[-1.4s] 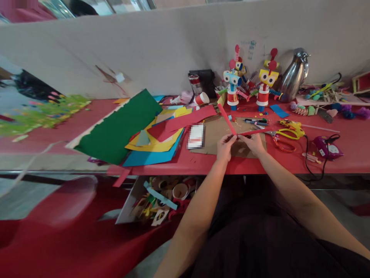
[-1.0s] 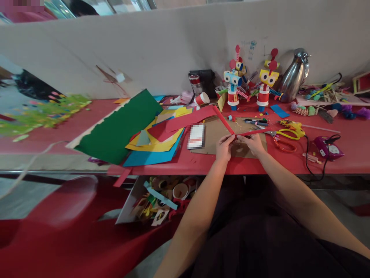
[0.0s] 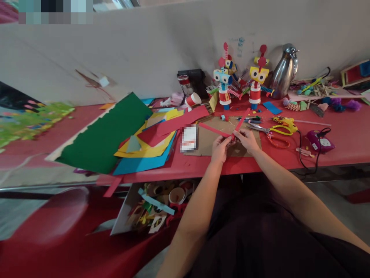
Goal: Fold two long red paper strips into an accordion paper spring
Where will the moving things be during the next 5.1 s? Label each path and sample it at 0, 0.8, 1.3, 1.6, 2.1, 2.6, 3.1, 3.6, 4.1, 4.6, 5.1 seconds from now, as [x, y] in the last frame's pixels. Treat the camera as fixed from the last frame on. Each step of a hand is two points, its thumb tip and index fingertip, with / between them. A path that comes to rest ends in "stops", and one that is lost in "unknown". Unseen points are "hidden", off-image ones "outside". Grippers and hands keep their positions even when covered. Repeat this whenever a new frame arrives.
right hand: [232, 131]/[235, 138] [232, 136]/[229, 135] [232, 134]/[229, 134] [231, 134]/[229, 134] [231, 135]/[230, 134] stops

